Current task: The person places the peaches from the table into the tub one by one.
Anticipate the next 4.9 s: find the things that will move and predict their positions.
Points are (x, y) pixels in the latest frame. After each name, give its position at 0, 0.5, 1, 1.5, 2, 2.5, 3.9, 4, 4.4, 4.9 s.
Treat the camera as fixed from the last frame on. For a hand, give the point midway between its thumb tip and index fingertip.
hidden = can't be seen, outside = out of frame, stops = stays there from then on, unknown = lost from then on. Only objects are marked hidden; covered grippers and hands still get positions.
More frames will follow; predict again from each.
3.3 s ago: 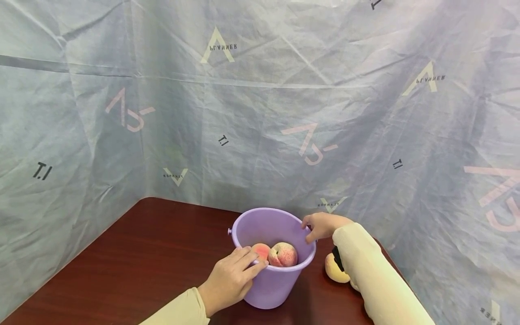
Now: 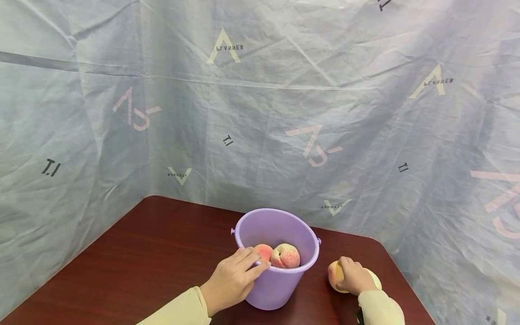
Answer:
yellow peach with a red blush: (341, 276) (342, 292) (344, 297) (343, 298) (343, 298) (339, 299) (343, 270) (342, 270) (343, 270) (342, 259)
right hand: (340, 277) (332, 292) (338, 300) (337, 301) (336, 300) (333, 299) (337, 273) (337, 272) (337, 271) (337, 261)

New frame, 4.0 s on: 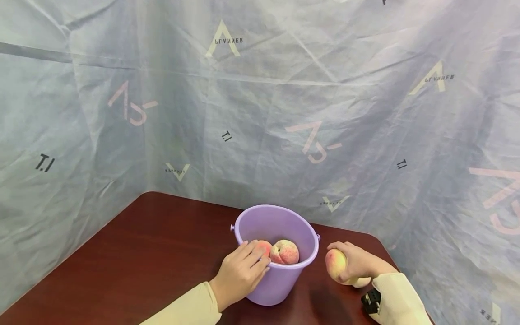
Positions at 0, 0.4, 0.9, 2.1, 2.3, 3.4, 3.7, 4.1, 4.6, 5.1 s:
yellow peach with a red blush: (341, 266) (342, 266) (342, 256) (334, 232) (332, 230) (315, 228) (309, 228) (298, 227) (287, 225) (281, 224)
right hand: (336, 268) (337, 267) (336, 258) (329, 232) (327, 231) (310, 229) (303, 229) (292, 230) (281, 228) (273, 227)

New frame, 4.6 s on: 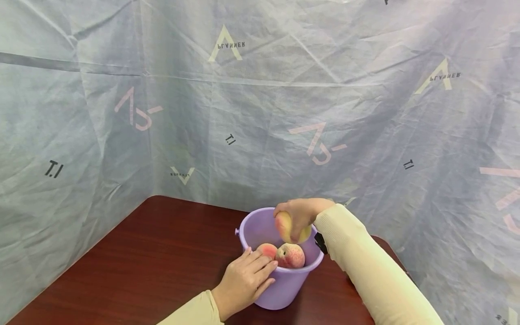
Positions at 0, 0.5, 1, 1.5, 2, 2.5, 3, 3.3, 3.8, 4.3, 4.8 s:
yellow peach with a red blush: (292, 227) (285, 226) (285, 227) (283, 229) (279, 228) (277, 235) (260, 257) stops
right hand: (285, 230) (278, 230) (277, 230) (274, 231) (271, 231) (273, 231) (281, 231) (285, 232) (301, 233) (311, 236) (324, 244)

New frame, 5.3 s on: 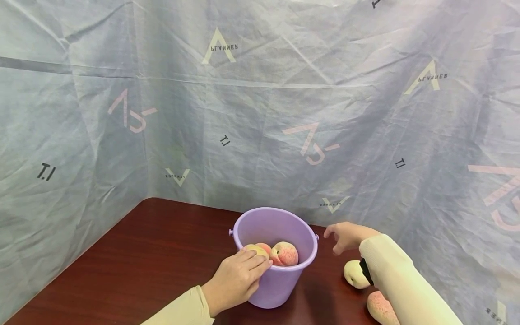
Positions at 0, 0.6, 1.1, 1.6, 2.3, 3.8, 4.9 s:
pale cream peach: (357, 274) (357, 274) (357, 274) (357, 274) (355, 274) (363, 277) (343, 292)
right hand: (333, 248) (332, 265) (326, 278) (323, 288) (342, 279) (362, 273) (338, 295)

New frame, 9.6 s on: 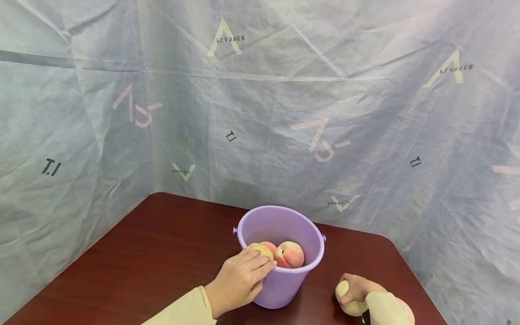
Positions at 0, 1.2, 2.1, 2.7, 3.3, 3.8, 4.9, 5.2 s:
pale cream peach: (351, 298) (349, 294) (353, 282) (354, 275) (357, 267) (357, 258) (359, 255) (354, 247)
right hand: (344, 297) (344, 296) (348, 285) (348, 279) (351, 270) (351, 263) (352, 259) (348, 250)

